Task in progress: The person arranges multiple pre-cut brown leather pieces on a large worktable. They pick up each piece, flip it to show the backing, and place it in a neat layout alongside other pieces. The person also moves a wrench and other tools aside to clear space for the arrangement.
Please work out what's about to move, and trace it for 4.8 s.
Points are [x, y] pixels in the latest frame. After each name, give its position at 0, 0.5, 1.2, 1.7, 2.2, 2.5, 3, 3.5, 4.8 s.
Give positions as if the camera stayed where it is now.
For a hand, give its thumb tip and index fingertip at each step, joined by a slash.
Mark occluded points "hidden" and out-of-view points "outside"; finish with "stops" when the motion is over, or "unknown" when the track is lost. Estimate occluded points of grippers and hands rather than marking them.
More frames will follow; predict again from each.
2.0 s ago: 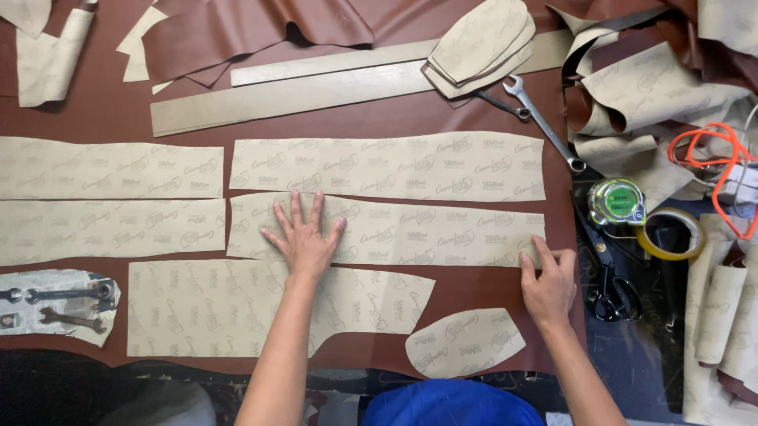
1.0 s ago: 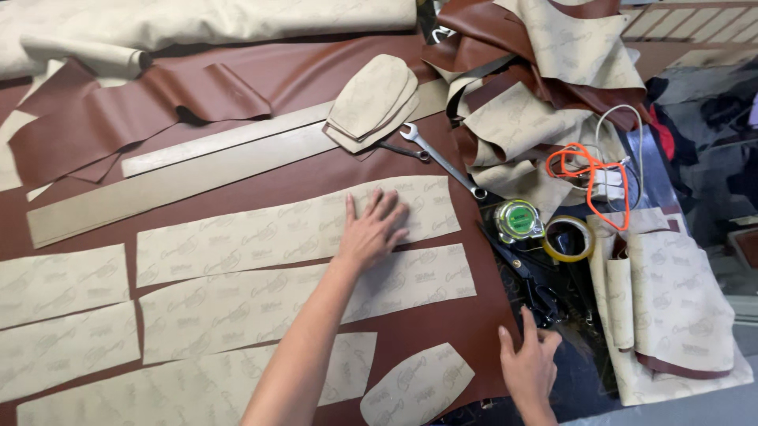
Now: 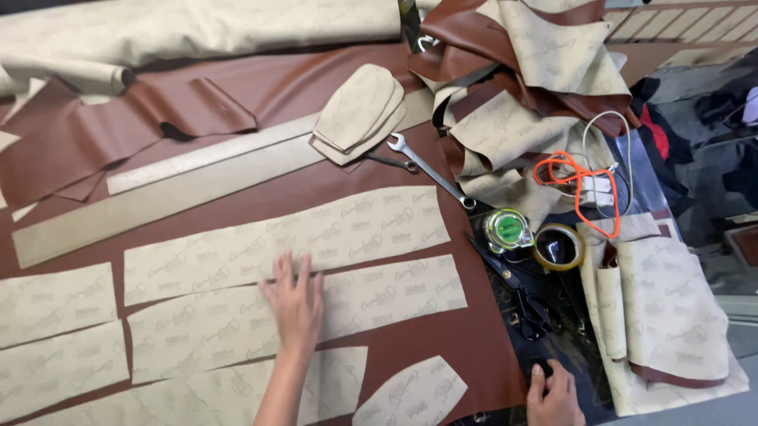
wide long metal ruler: [231, 175] [231, 175] [231, 175] [231, 175] [231, 175] [209, 127] [204, 70] [184, 91] hidden
narrow silver metal ruler: [225, 150] [225, 150] [225, 150] [225, 150] [225, 150] [200, 107] [197, 95] [180, 111] hidden
left hand: [321, 277]/[309, 254] [295, 312]/[278, 289] [295, 311]/[280, 290] [297, 308]/[281, 287] [223, 195]/[196, 169] [196, 144]/[172, 120] [187, 111]/[160, 92] [244, 244]/[235, 229] outside
right hand: [535, 367]/[550, 360] [483, 268]/[505, 242] [453, 130]/[447, 111] [449, 121]/[447, 108] [329, 207]/[327, 189] [327, 202]/[325, 186] [336, 206]/[334, 189] [336, 210]/[334, 194] [464, 386]/[473, 357]

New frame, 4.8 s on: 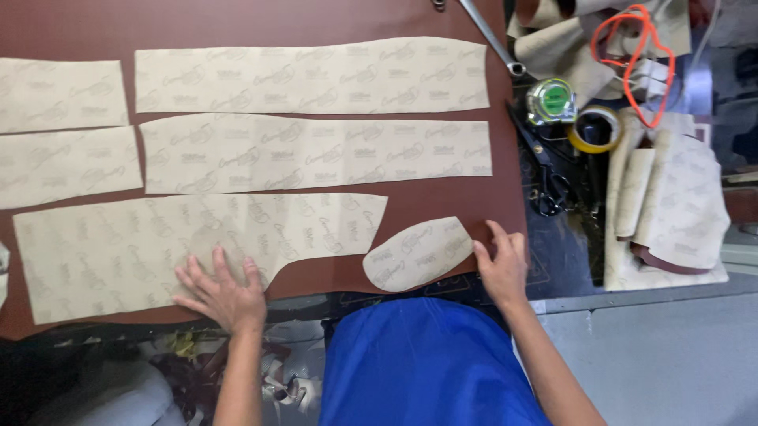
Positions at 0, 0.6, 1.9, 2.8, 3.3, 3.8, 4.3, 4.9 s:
small oval beige-backed leather piece: [418, 254] [439, 226] [428, 223] [430, 237] [428, 242] [427, 249] [431, 252] [431, 241]
left hand: [251, 260]/[219, 247] [364, 251]/[355, 229] [406, 246]/[395, 207] [301, 261]/[268, 240] [296, 253]/[264, 233] [287, 218]/[260, 195] [281, 215]/[252, 194] [271, 267]/[242, 249]
right hand: [475, 245]/[490, 220] [485, 239]/[497, 224] [484, 238]/[498, 215] [484, 229]/[492, 212] [476, 221]/[482, 204] [476, 220]/[482, 203] [478, 220]/[485, 205] [473, 214]/[480, 198]

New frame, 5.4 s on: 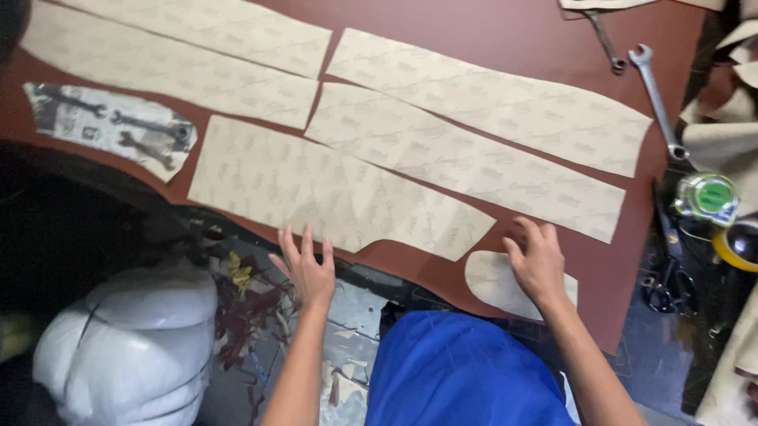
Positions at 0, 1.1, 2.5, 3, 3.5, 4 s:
small oval beige-backed leather piece: [507, 284] [507, 284] [522, 292] [552, 287] stops
large notched beige-backed leather panel: [326, 195] [322, 186] [337, 199] [341, 210] stops
left hand: [330, 240]/[309, 222] [309, 231]/[283, 217] [434, 253]/[430, 228] [439, 260]/[435, 234] [498, 277]/[504, 246] [478, 264]/[476, 231]
right hand: [507, 240]/[519, 220] [478, 217]/[488, 202] [564, 298]/[574, 284] [594, 300]/[602, 288] [625, 314]/[644, 296] [626, 319]/[643, 299]

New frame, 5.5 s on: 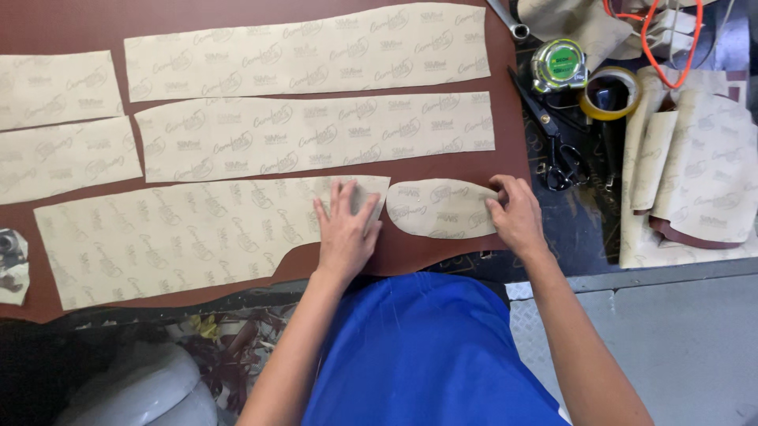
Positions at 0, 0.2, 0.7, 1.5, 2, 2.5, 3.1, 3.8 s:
small oval beige-backed leather piece: [442, 208] [445, 208] [448, 208] [435, 229] [423, 230] [417, 231] [412, 231] [409, 231]
left hand: [376, 226]/[374, 196] [395, 227]/[391, 193] [403, 228]/[393, 189] [391, 254]/[380, 222] [361, 253]/[355, 229] [364, 260]/[366, 239] [363, 266]/[361, 239] [372, 267]/[356, 231]
right hand: [491, 202]/[495, 183] [512, 195]/[515, 178] [504, 211]/[514, 184] [482, 222]/[486, 192] [469, 217]/[469, 194] [462, 217]/[463, 198] [457, 218]/[457, 202] [457, 215]/[461, 204]

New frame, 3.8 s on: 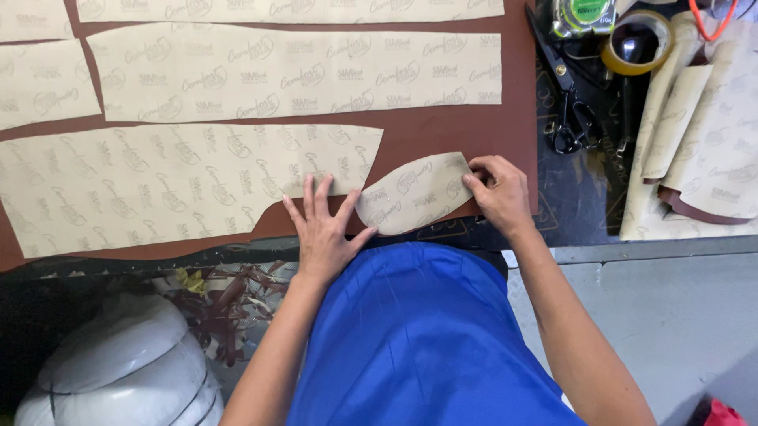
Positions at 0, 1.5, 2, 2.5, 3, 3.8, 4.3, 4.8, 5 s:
left hand: [373, 230]/[357, 190] [345, 218]/[330, 187] [350, 227]/[344, 204] [350, 225]/[344, 202] [320, 199]/[296, 171] [281, 133]/[261, 106] [280, 124]/[257, 96] [285, 117]/[251, 83] [272, 114]/[236, 83]
right hand: [467, 178]/[472, 166] [454, 179]/[462, 175] [458, 179]/[462, 173] [460, 180]/[464, 173] [479, 173]/[483, 166] [481, 117]/[501, 83] [479, 90]/[497, 60] [477, 91]/[497, 60] [483, 93]/[498, 66]

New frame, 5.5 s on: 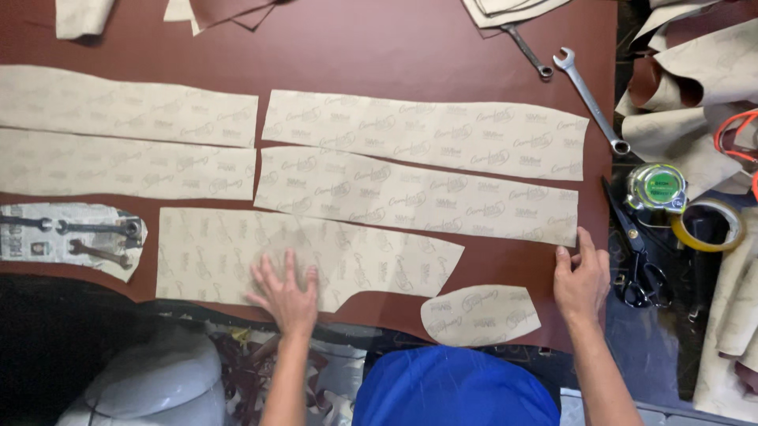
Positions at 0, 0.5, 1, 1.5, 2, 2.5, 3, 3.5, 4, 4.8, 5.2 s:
small oval beige-backed leather piece: [480, 315] [480, 315] [486, 321] [511, 315] [497, 302] [496, 290] stops
left hand: [314, 266]/[291, 248] [303, 280]/[278, 261] [439, 319]/[450, 296] [480, 325]/[480, 299] [458, 321]/[454, 309] [459, 321]/[452, 316] [460, 327]/[452, 319] [464, 326]/[450, 310] [460, 320]/[452, 319] [457, 323]/[443, 310] [457, 325]/[442, 312]
right hand: [559, 252]/[579, 230] [571, 298]/[597, 278] [584, 322]/[600, 299] [627, 312]/[638, 296] [552, 294]/[554, 269] [544, 274]/[549, 254] [537, 268]/[544, 260] [580, 261]/[586, 250] [548, 268]/[554, 253] [688, 270]/[693, 260] [649, 276]/[651, 264]

